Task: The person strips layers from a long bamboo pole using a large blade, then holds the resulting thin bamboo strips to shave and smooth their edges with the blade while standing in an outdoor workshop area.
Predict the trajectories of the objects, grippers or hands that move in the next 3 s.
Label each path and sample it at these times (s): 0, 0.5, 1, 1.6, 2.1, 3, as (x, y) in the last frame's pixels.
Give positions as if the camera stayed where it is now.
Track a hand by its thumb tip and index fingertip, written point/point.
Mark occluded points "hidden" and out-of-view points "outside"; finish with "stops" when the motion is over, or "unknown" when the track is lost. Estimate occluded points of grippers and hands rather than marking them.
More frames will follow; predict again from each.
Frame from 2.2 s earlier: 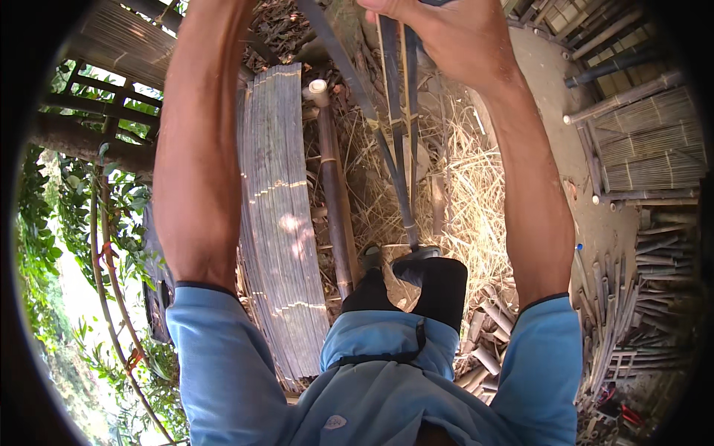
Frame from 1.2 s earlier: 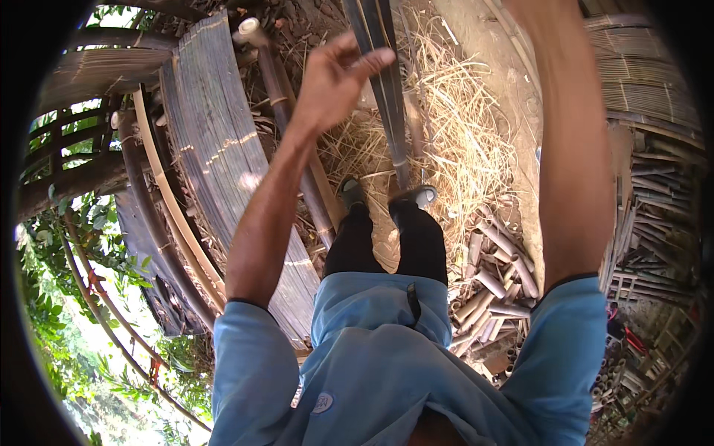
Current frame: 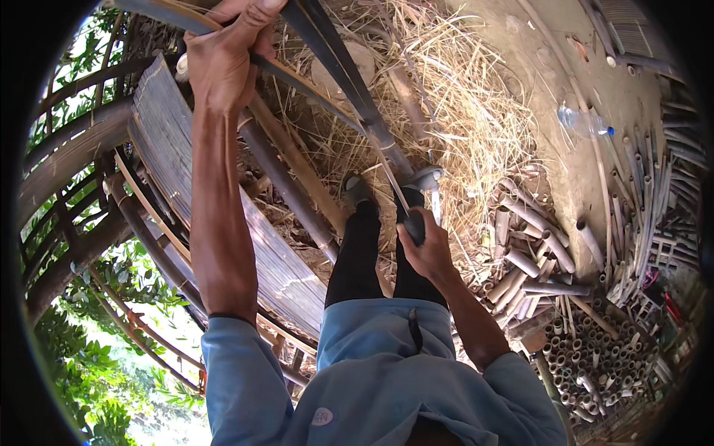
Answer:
split dark bamboo pole: (335, 61) (341, 47) (317, 64) (306, 70) (325, 76) (343, 102)
black-handled machete: (399, 195) (401, 174) (390, 181) (422, 175) (394, 126) (406, 154)
left hand: (257, 2)/(260, 14) outside/(273, 3) (217, 1)/outside outside outside (337, 35)/(337, 43)
right hand: (399, 227)/(412, 207) (391, 194)/(405, 182) (379, 194)/(385, 196) (421, 222)/(428, 206) (387, 148)/(396, 139) (410, 174)/(413, 167)

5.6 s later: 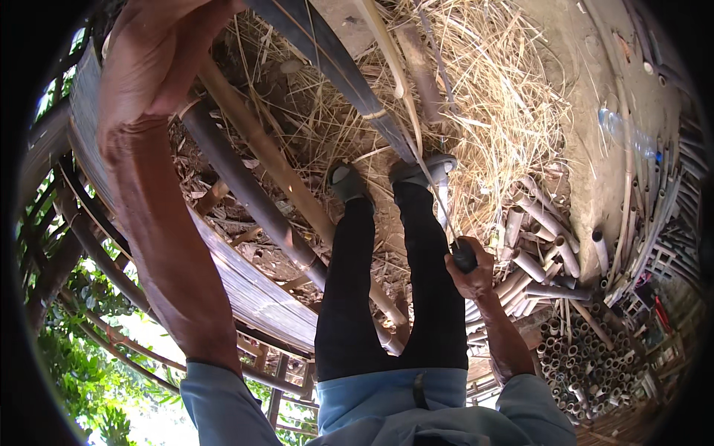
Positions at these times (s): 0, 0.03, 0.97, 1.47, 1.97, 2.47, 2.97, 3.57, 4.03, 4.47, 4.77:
split dark bamboo pole: (329, 56) (330, 54) (375, 53) (327, 46) (340, 43) (352, 36) outside hidden hidden hidden hidden
black-handled machete: (444, 212) (442, 212) (412, 181) (412, 183) (413, 177) (426, 180) (419, 179) outside hidden hidden outside
right hand: (449, 256)/(456, 241) (447, 257)/(455, 241) (412, 202)/(420, 194) (410, 206)/(418, 202) (408, 205)/(414, 199) (436, 200)/(444, 193) (428, 213)/(439, 198) (484, 107)/(526, 71) unknown

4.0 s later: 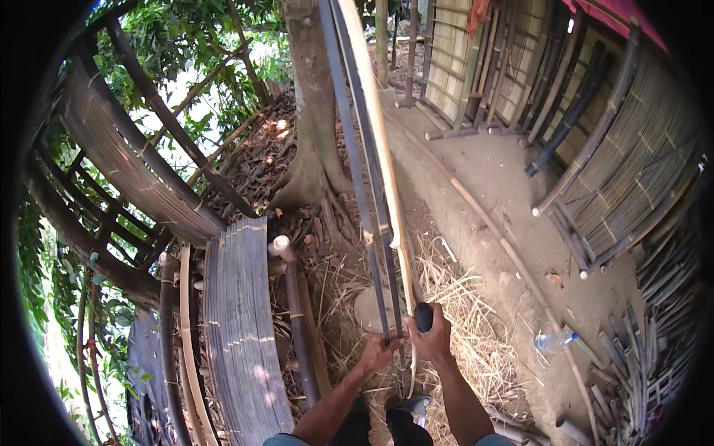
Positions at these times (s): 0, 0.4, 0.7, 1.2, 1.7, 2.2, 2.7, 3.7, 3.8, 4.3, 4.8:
split dark bamboo pole: (374, 184) (355, 192) (372, 212) (387, 220) (444, 236) (437, 308) (378, 319) (191, 375) (192, 374) (197, 380) (198, 383)
black-handled machete: (422, 307) (418, 316) (415, 321) (413, 328) (431, 340) (474, 283) (410, 269) (338, 367) (343, 366) (346, 369) (342, 373)
left hand: (401, 342)/(402, 337) (390, 354)/(392, 348) (394, 358)/(396, 351) (398, 361)/(398, 347) (414, 369)/(413, 359) (401, 372)/(390, 376) (351, 402)/(346, 404) (215, 416)/(220, 429) (214, 412)/(219, 424) (213, 403)/(217, 416) (217, 405)/(215, 412)
right hand: (405, 319)/(423, 308) (397, 333)/(415, 319) (393, 338)/(408, 321) (390, 345)/(402, 326) (404, 353)/(415, 335) (426, 319)/(440, 295) (369, 271)/(372, 251) (353, 399)/(360, 397) stops

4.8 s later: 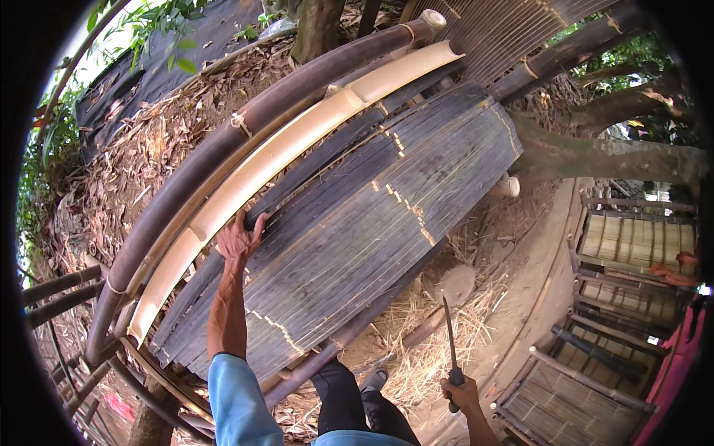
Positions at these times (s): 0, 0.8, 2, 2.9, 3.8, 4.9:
split dark bamboo pole: (296, 182) (295, 183) (325, 171) stops
black-handled machete: (452, 346) (439, 334) (435, 366) (384, 432) outside outside
left hand: (265, 215)/(243, 215) (269, 213)/(247, 207) (250, 251)/(244, 239) (314, 374)/(312, 369) (344, 406)/(340, 403) (381, 444)/(365, 445)
right hand: (441, 380)/(446, 381) (436, 376)/(444, 374) (423, 382)/(438, 379) outside outside outside

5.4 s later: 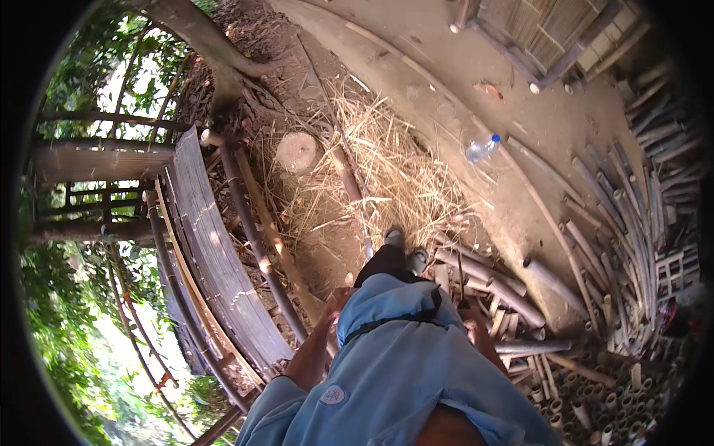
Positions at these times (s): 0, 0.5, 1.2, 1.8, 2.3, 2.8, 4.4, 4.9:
black-handled machete: (461, 284) (466, 289) (397, 264) (307, 176) (308, 167) (300, 174) (290, 168) (296, 188)
left hand: (331, 290)/(344, 284) (337, 312)/(336, 317) (271, 296)/(274, 300) (238, 248)/(237, 253) (248, 238)/(240, 236) (243, 236)/(239, 231) unknown
right hand: (455, 314)/(458, 318) (468, 310)/(472, 311) (392, 277)/(398, 274) (314, 201)/(321, 194) (311, 188)/(318, 183) (298, 186)/(304, 182) (281, 192)/(290, 184) (292, 206)/(300, 197)

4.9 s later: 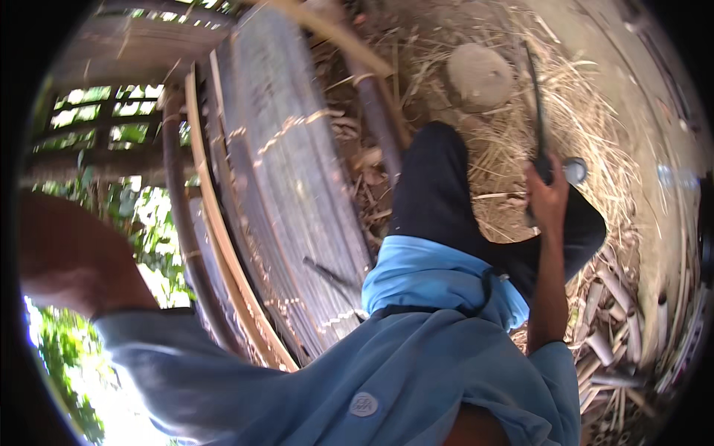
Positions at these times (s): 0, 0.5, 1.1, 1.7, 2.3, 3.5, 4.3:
black-handled machete: (539, 128) (490, 125) (479, 115) (469, 74) (384, 102) (477, 119) (393, 56)
thin bamboo strip: hidden (299, 33) (375, 43) (414, 59) (436, 86) (412, 101) (422, 67)
right hand: (524, 161)/(534, 148) (486, 159)/(498, 137) (484, 149)/(493, 128) (493, 129)/(503, 115) (464, 154)/(476, 141) (478, 138)/(486, 131) (450, 146)/(461, 129)

